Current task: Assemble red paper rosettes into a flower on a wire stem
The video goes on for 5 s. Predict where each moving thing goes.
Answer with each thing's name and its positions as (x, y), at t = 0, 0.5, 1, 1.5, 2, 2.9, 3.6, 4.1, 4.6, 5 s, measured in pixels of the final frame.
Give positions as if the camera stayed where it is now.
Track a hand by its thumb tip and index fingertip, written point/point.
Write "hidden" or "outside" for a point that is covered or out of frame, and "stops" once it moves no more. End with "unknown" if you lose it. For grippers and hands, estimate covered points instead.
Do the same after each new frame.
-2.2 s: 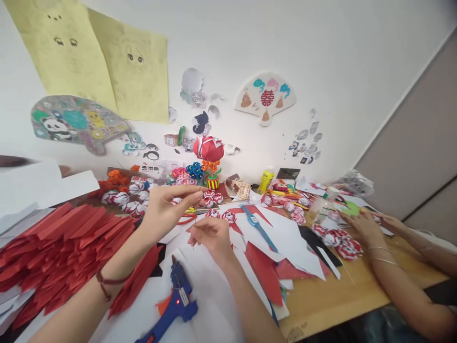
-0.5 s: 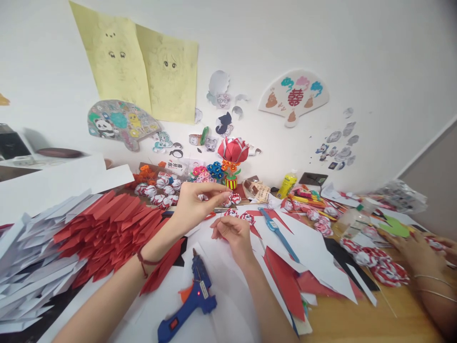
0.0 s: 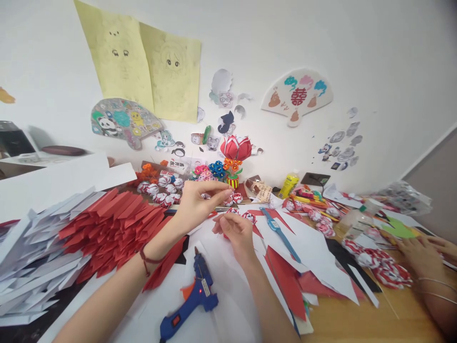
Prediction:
red and white paper flower on a wire stem: (236, 149) (242, 155) (243, 156) (246, 159) (246, 160) (243, 155) (242, 155) (243, 154) (245, 156) (248, 159)

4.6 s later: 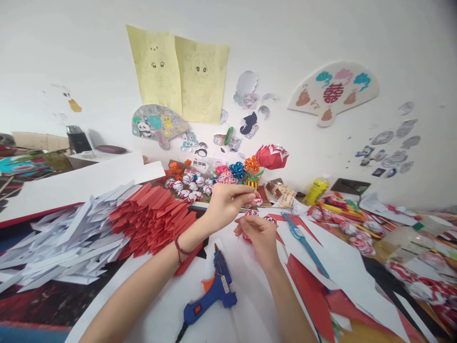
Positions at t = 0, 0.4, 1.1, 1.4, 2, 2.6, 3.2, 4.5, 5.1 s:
red and white paper flower on a wire stem: (271, 157) (275, 160) (266, 153) (262, 150) (265, 153) (270, 205) (259, 206) (254, 209) (238, 217)
left hand: (255, 194)/(258, 198) (255, 197)/(258, 202) (256, 193)/(257, 196) (257, 192)/(259, 194) (255, 192)/(254, 193) (237, 183)/(240, 187) (247, 185)/(258, 185) (246, 176)/(240, 184) (229, 163)/(227, 175)
right hand: (240, 218)/(236, 222) (239, 219)/(236, 223) (239, 219)/(237, 221) (240, 220)/(239, 221) (269, 206)/(262, 203) (289, 207)/(275, 195) (270, 207)/(261, 194) (262, 216)/(260, 197) (252, 210)/(238, 203)

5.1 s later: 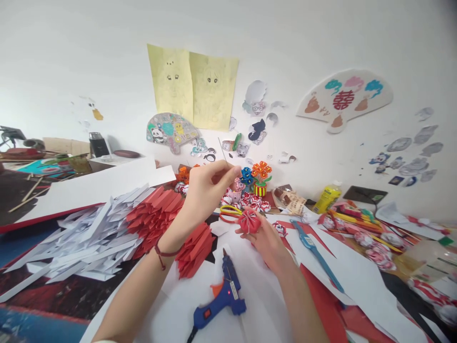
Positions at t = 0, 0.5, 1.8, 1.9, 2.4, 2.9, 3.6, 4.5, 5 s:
red and white paper flower on a wire stem: (248, 221) (242, 243) (256, 265) (254, 267) (257, 271) (256, 267) (259, 269) (330, 229) (250, 107)
left hand: (242, 169)/(239, 180) (262, 191)/(251, 205) (269, 198)/(266, 200) (270, 199)/(268, 199) (269, 198)/(270, 194) (263, 193)/(268, 185) (249, 182)/(258, 166) (247, 188)/(248, 187) (244, 179)/(244, 180)
right hand: (263, 215)/(248, 208) (256, 219)/(249, 214) (255, 232)/(252, 240) (255, 233)/(251, 242) (258, 236)/(253, 243) (257, 231)/(254, 237) (259, 226)/(254, 231) (266, 219)/(257, 219) (263, 219)/(255, 219)

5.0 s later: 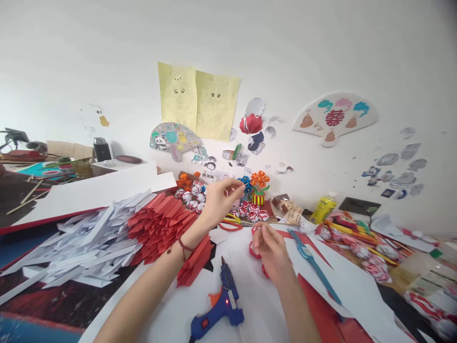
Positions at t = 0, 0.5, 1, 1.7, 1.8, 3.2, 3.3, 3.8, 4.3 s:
red and white paper flower on a wire stem: (251, 124) (219, 129) (268, 136) (260, 130) (254, 129) (252, 125) (251, 125) (289, 142) (251, 125)
left hand: (244, 188)/(245, 189) (238, 183)/(236, 185) (237, 187)/(236, 190) (242, 188)/(240, 191) stops
right hand: (262, 227)/(254, 227) (260, 227)/(251, 228) (258, 228)/(249, 231) (248, 235)/(239, 240) (248, 235)/(239, 241) (244, 237)/(236, 243) stops

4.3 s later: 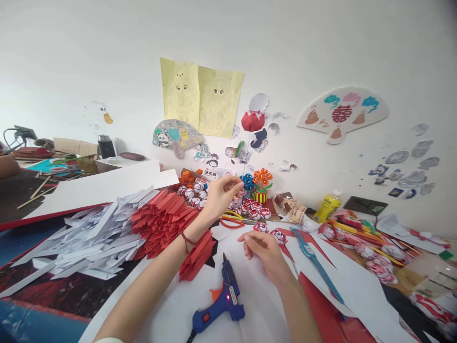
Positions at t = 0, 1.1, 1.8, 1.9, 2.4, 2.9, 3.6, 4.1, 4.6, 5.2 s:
red and white paper flower on a wire stem: (253, 121) (244, 124) (226, 124) (232, 124) (228, 125) (247, 128) (315, 178) (330, 246) (298, 254) (295, 221)
left hand: (245, 185)/(243, 186) (246, 185)/(244, 185) (240, 183)/(238, 184) (240, 183)/(238, 184) (240, 183)/(238, 185) (240, 184)/(241, 184) (255, 197)/(252, 203) (264, 223)/(262, 224) (266, 226)/(274, 221) (270, 239)/(270, 240)
right hand: (245, 236)/(239, 241) (247, 233)/(239, 239) (245, 234)/(238, 239) (245, 233)/(238, 239) (245, 234)/(237, 239) (245, 234)/(237, 239) (252, 227)/(244, 227) (279, 223)/(267, 225) (273, 226)/(264, 230) (272, 229)/(267, 234)

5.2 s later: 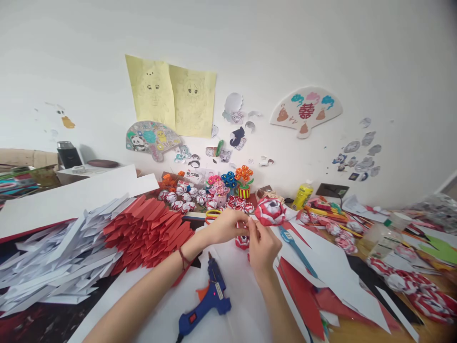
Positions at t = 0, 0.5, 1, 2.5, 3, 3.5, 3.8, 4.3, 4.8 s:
red and white paper flower on a wire stem: (271, 212) (287, 201) (257, 153) (199, 202) hidden hidden hidden hidden hidden
thin bare wire stem: hidden hidden hidden hidden hidden hidden (282, 249) (281, 262) (291, 260)
left hand: (250, 232)/(250, 233) (253, 222)/(248, 223) (240, 201)/(240, 200) unknown
right hand: (251, 223)/(247, 228) (252, 217)/(250, 211) (239, 185)/(235, 190) (205, 185)/(206, 188) (212, 178)/(208, 179) (261, 233)/(258, 223) (291, 254)/(291, 261) (287, 266)/(287, 277) (295, 255)/(296, 266)

